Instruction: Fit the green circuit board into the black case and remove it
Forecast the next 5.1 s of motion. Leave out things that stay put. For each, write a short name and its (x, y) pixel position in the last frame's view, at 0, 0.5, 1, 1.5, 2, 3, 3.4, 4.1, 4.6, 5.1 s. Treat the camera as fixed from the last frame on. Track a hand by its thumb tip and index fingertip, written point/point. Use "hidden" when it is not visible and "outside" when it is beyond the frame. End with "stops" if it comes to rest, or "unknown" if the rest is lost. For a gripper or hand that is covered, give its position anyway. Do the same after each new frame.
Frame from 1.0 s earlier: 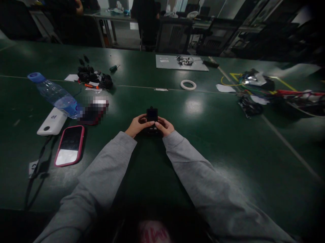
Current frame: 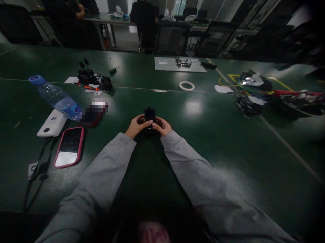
black plastic case: (150, 119) (150, 120) (152, 120) (151, 120) (152, 120) (150, 120) (149, 120) (141, 120) (141, 120) (144, 122)
left hand: (151, 122)/(148, 116) (150, 122)/(147, 115) (149, 118)/(147, 114) (110, 116)/(94, 109) (146, 119)/(140, 111) (150, 122)/(146, 115) (148, 123)/(144, 116) (134, 110)/(148, 113) (131, 110)/(147, 115) (139, 112)/(148, 115)
right hand: (153, 124)/(152, 117) (154, 123)/(153, 117) (155, 122)/(154, 117) (155, 121)/(153, 117) (155, 121)/(154, 116) (155, 120)/(154, 116) (153, 121)/(152, 116) (147, 120)/(148, 118) (138, 129)/(149, 116) (140, 128)/(149, 117)

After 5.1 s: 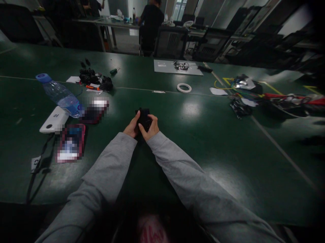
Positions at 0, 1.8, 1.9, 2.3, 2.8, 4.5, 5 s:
left hand: (139, 110)/(148, 114) (128, 110)/(144, 109) (128, 110)/(144, 109) (128, 109)/(143, 109) (128, 109)/(144, 109) (128, 110)/(140, 108) (127, 110)/(140, 108)
right hand: (139, 125)/(148, 115) (156, 114)/(151, 116) (156, 113)/(151, 116) (151, 117)/(151, 116) (151, 119)/(152, 115) unknown

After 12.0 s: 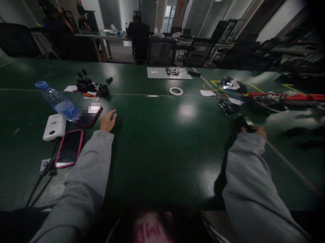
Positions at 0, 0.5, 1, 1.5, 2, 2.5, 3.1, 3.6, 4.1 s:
black plastic case: (245, 124) (153, 118) (149, 120) (147, 121) (146, 121) (147, 120) stops
green circuit board with small screen: (248, 123) (154, 116) (148, 118) (147, 119) (146, 120) (147, 120) (147, 120) (147, 120) (148, 118)
left hand: (117, 115)/(117, 110) (144, 110)/(153, 113) (150, 117)/(149, 115) (149, 121)/(144, 115) (148, 122)/(144, 115) (146, 117)/(147, 114) (146, 116)/(147, 114) (147, 116)/(145, 113) (148, 115)/(146, 111)
right hand: (242, 130)/(251, 126) (155, 124)/(158, 118) (149, 128)/(150, 122) (146, 130)/(153, 117) (150, 126)/(154, 118) (151, 125)/(153, 121) (151, 125)/(152, 120) (150, 125)/(151, 119) (152, 124)/(156, 116)

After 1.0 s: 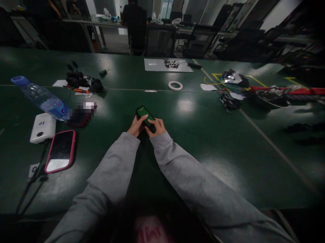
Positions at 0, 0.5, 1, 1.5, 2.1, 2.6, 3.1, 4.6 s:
left hand: (147, 115)/(146, 113) (146, 120)/(141, 113) (145, 121)/(141, 113) (143, 115)/(144, 112) (143, 115)/(144, 112) (144, 115)/(142, 111) (145, 114)/(143, 109) (132, 107)/(148, 112)
right hand: (146, 127)/(148, 121) (143, 130)/(151, 115) (148, 126)/(151, 117) (149, 124)/(150, 119) (148, 124)/(150, 118) (147, 124)/(149, 117) (150, 123)/(154, 114) (140, 134)/(145, 122)

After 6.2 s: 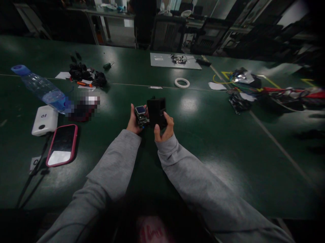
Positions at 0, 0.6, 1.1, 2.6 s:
right hand: (156, 126)/(165, 113) (154, 122)/(160, 111) (152, 123)/(158, 112) (152, 123)/(159, 118)

